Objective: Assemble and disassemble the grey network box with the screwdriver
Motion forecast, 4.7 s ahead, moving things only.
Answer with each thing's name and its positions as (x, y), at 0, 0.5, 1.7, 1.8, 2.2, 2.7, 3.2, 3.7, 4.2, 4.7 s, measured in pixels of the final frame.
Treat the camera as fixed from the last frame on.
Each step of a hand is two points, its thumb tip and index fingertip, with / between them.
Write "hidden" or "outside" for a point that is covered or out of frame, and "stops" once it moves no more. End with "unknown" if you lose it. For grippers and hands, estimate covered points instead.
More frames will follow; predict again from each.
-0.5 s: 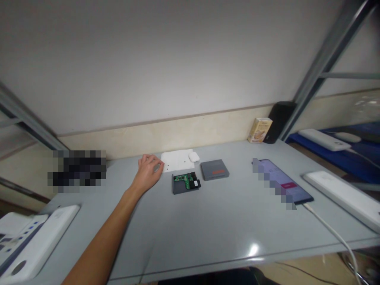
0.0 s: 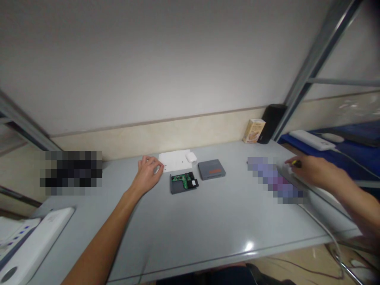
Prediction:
black and yellow screwdriver: (295, 164) (277, 143) (189, 163) (189, 163) (186, 162) (177, 160) (182, 161) (182, 161) (181, 161) (179, 162)
left hand: (164, 166)/(163, 169) (172, 170)/(173, 171) (178, 182)/(179, 176) (177, 182)/(178, 178) (177, 182)/(179, 178) (182, 181)/(183, 178) (182, 180)/(183, 178) (182, 180)/(183, 178) (173, 169)/(181, 172) (179, 167)/(178, 163)
right hand: (293, 168)/(289, 165) (266, 131)/(257, 137) (186, 152)/(191, 162) (185, 153)/(190, 162) (183, 151)/(187, 161) (174, 156)/(171, 151) (180, 153)/(178, 154) (182, 152)/(177, 151) (183, 153)/(177, 149) (177, 158)/(170, 156)

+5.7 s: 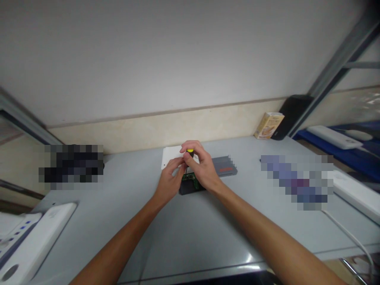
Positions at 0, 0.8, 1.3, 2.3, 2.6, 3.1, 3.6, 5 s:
black and yellow screwdriver: (189, 158) (186, 159) (192, 154) (209, 143) (224, 140) (229, 149) (200, 172) (226, 176)
green circuit board: (194, 181) (194, 181) (194, 181) (194, 181) (194, 181) (197, 181) (193, 182) (217, 193)
flat grey network box base plate: (191, 186) (191, 186) (191, 186) (191, 186) (191, 186) (193, 183) (189, 184) (182, 180)
tiny black screw: hidden hidden hidden (181, 165) (188, 158) stops
left hand: (185, 164)/(189, 160) (187, 166)/(187, 162) (183, 173)/(185, 173) (181, 165)/(183, 167) (188, 158)/(188, 159) (193, 190)/(194, 172) (189, 197)/(190, 172) (180, 191)/(183, 170)
right hand: (185, 153)/(182, 153) (181, 157)/(178, 152) (187, 154)/(187, 141) (209, 137)/(217, 132) (227, 131)/(235, 127) (217, 148)/(222, 144) (208, 191)/(201, 178) (234, 196)/(220, 183)

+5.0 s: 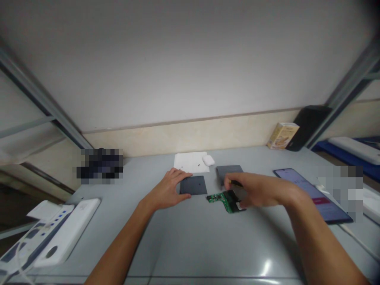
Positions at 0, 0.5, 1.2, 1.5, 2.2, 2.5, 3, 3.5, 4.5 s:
black and yellow screwdriver: (236, 185) (236, 169) (238, 171) (240, 169) (241, 203) (251, 190) (231, 183) (229, 181) (218, 165)
green circuit board: (227, 201) (230, 202) (228, 209) (228, 209) (229, 209) (212, 188) (199, 186) stops
left hand: (190, 197)/(193, 177) (208, 202)/(219, 199) (192, 196)/(195, 178) (191, 197)/(194, 178) (185, 197)/(189, 174) (186, 200)/(190, 174) (187, 200)/(190, 172) (187, 200)/(190, 174) (187, 200)/(189, 177)
right hand: (245, 205)/(230, 191) (238, 185)/(226, 170) (237, 186)/(224, 167) (234, 184)/(227, 170) (239, 230)/(231, 212) (218, 201)/(216, 192) (204, 198)/(202, 188) (204, 197)/(200, 189) (212, 167)/(210, 152)

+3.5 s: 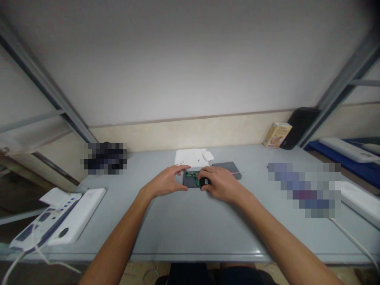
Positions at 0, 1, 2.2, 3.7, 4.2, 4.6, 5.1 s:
black and yellow screwdriver: (227, 173) (217, 157) (216, 152) (225, 157) (223, 164) (221, 167) (225, 171)
left hand: (187, 190)/(190, 167) (188, 191)/(190, 170) (180, 165)/(188, 165) (194, 160)/(197, 160) (193, 160)/(197, 160) (193, 173)/(197, 168) (190, 178)/(193, 170)
right hand: (203, 188)/(199, 180) (211, 159)/(210, 146) (218, 148)/(216, 150) (229, 157)/(228, 156) (225, 162)/(224, 162) (222, 166)/(222, 164) (226, 172)/(227, 168)

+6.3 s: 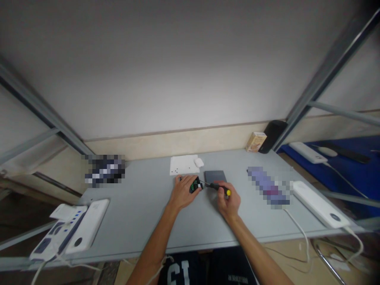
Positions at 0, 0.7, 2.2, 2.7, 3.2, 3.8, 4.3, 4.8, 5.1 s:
black and yellow screwdriver: (216, 187) (213, 190) (211, 178) (208, 171) stops
right hand: (220, 188)/(219, 186) (217, 192)/(215, 189) (215, 173)/(214, 174) (209, 163)/(209, 167) (211, 164)/(211, 168) (209, 163)/(209, 167) stops

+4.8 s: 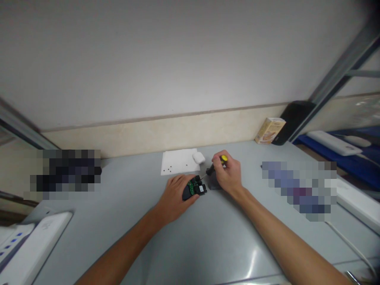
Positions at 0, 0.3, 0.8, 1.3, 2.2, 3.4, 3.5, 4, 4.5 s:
black and yellow screwdriver: (213, 168) (211, 169) (211, 170) (204, 166) (203, 161) (206, 166) (207, 167) (203, 168) (203, 169)
right hand: (215, 157)/(214, 163) (212, 159)/(213, 165) (211, 162)/(211, 166) (196, 163)/(199, 168) (209, 148)/(200, 150) (204, 155)/(208, 155) (207, 150)/(210, 154) (199, 160)/(201, 161) (199, 162)/(201, 162)

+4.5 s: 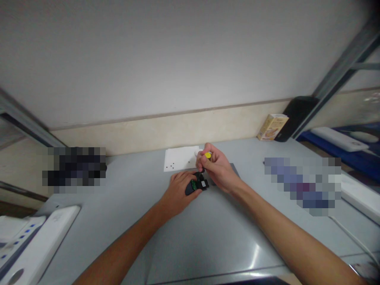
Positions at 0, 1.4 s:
right hand: (201, 156)/(203, 157) (215, 141)/(208, 147)

